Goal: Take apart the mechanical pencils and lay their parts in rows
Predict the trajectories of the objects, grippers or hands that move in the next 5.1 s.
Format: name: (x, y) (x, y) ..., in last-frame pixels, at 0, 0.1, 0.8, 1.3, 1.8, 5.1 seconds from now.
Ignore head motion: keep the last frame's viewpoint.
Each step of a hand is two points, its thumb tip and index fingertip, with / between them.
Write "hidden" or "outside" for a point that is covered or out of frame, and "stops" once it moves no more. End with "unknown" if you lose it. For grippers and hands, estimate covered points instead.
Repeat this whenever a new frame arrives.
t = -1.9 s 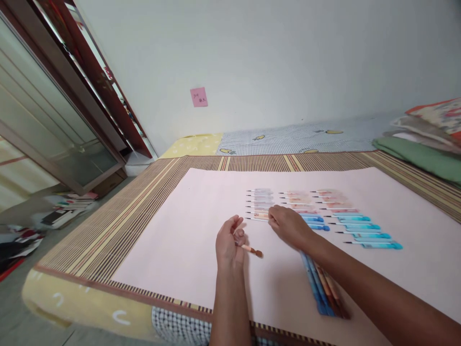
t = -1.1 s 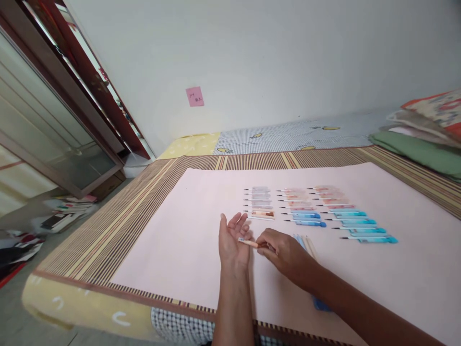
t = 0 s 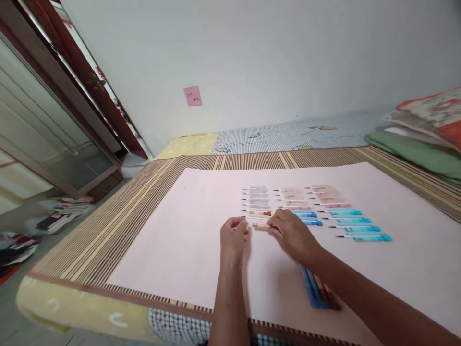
peach pencil cap with brown end: (264, 227) (263, 224) (260, 222) (259, 220) stops
left hand: (247, 220)/(246, 221) (240, 217)/(239, 218) (237, 214)/(238, 217) (238, 214)/(239, 217) (238, 214)/(240, 217) (245, 218)/(237, 212)
right hand: (269, 226)/(270, 232) (271, 223)/(270, 228) (269, 221)/(268, 227) (266, 220)/(265, 224) (265, 219)/(264, 224) unknown

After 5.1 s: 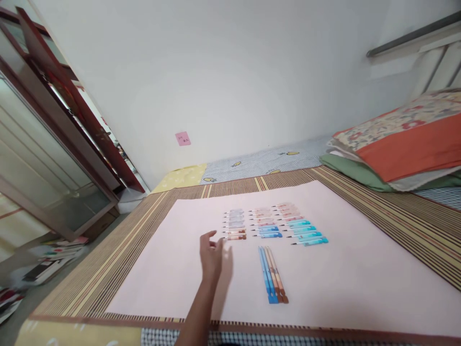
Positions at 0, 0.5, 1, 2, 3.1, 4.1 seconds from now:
peach pencil cap with brown end: (282, 289) (282, 289) (282, 289) (282, 292) (296, 290) (289, 256)
slim pale peach pencil barrel: (272, 261) (272, 261) (272, 261) (273, 262) (279, 263) (264, 253)

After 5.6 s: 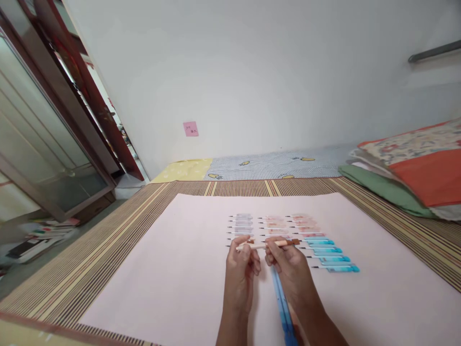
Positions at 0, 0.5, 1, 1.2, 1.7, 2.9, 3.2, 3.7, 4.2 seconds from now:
peach pencil cap with brown end: (287, 243) (283, 245) (280, 247) (280, 247) (281, 249) (249, 274) stops
slim pale peach pencil barrel: (258, 246) (250, 247) (234, 247) (235, 249) (233, 250) stops
thin white pencil refill: hidden hidden (253, 247) (254, 247) (250, 242) (246, 241) (244, 239) (241, 242) (247, 244)
left hand: (246, 243)/(251, 242) (249, 244)/(251, 242) (245, 243)/(251, 244) (245, 243)/(249, 243) (236, 245)/(240, 241) (233, 244)/(237, 241) (232, 244)/(235, 241) (231, 244)/(234, 240) (236, 243)/(240, 242)
right hand: (269, 241)/(265, 243) (267, 243)/(264, 246) (263, 244)/(260, 246) (263, 244)/(261, 245) (265, 245)/(265, 246) (245, 267)/(248, 275) (246, 266)/(248, 272) (248, 267)/(250, 273) (245, 265)/(246, 271)

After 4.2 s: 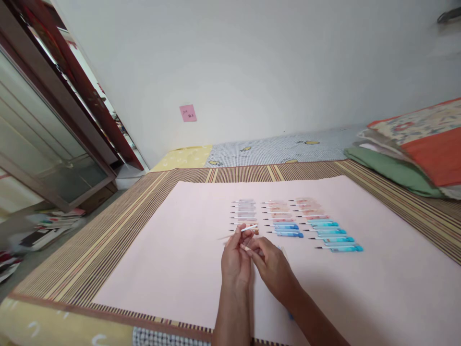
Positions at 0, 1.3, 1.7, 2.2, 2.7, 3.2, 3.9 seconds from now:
peach pencil cap with brown end: (253, 253) (277, 284) (276, 283) (257, 269) (249, 267) (255, 273) (248, 267)
slim pale peach pencil barrel: (234, 235) (256, 241) (266, 234) (253, 236) (241, 235) (250, 238) (242, 235)
thin white pencil refill: (250, 228) hidden hidden (266, 241) (273, 233) (269, 230) (272, 236)
left hand: (239, 227)/(243, 226) (280, 246)/(281, 246) (278, 242)/(278, 245) (250, 230)/(248, 240) (239, 229)/(239, 239) (249, 233)/(245, 242) (234, 234)/(235, 237)
right hand: (249, 248)/(250, 253) (264, 238)/(260, 244) (272, 227)/(269, 235) (264, 237)/(259, 238) (280, 235)/(280, 240) (264, 236)/(263, 234) (274, 236)/(278, 248)

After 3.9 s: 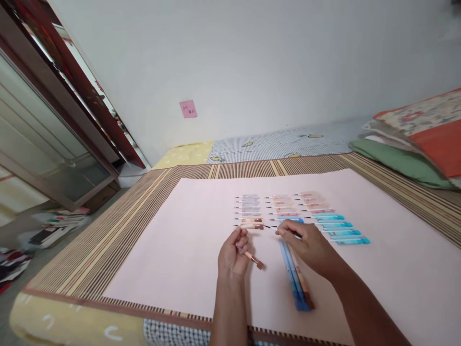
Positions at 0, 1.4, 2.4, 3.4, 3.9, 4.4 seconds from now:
peach pencil cap with brown end: (254, 260) (261, 264) (264, 267) (252, 262) stops
slim pale peach pencil barrel: (248, 230) (258, 231) (262, 236) (254, 233) stops
thin white pencil refill: (278, 230) (272, 234) (273, 238) (269, 236) stops
left hand: (239, 229)/(240, 232) (252, 226)/(249, 234) (254, 227)/(250, 236) (242, 221)/(240, 235) (239, 221)/(239, 234) (236, 227)/(237, 234)
right hand: (281, 230)/(285, 242) (276, 228)/(279, 239) (279, 235)/(274, 237) (274, 235)/(271, 238) (278, 237)/(274, 242) (281, 233)/(277, 237)

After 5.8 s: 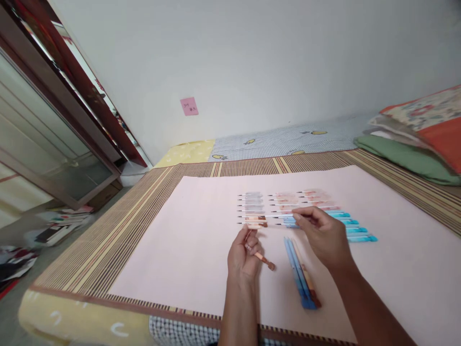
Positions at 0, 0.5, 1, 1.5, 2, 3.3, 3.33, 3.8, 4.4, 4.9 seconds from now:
peach pencil cap with brown end: (265, 260) (268, 258) (252, 255) (231, 250) (234, 250) (249, 255) (249, 255) (241, 254) stops
slim pale peach pencil barrel: (279, 215) (266, 229) (255, 224) (255, 230) (255, 228) hidden hidden (254, 229) stops
thin white pencil refill: (264, 227) (258, 231) (243, 235) (220, 232) (224, 231) (240, 233) (240, 233) (253, 237) (253, 234) (254, 231)
left hand: (247, 226)/(247, 231) (253, 225)/(251, 230) (234, 223)/(238, 228) (216, 226)/(214, 227) (219, 226)/(218, 226) (234, 227)/(236, 225) (235, 227)/(237, 225) (227, 227)/(226, 229) (222, 228)/(220, 229) (225, 229)/(222, 229)
right hand: (295, 215)/(294, 214) (265, 233)/(266, 235) (267, 224)/(263, 226) (268, 231)/(265, 235) (268, 228)/(264, 232) (247, 232)/(250, 238) (246, 232)/(250, 239) (269, 240)/(267, 243) (267, 231)/(265, 237) (273, 229)/(271, 234)

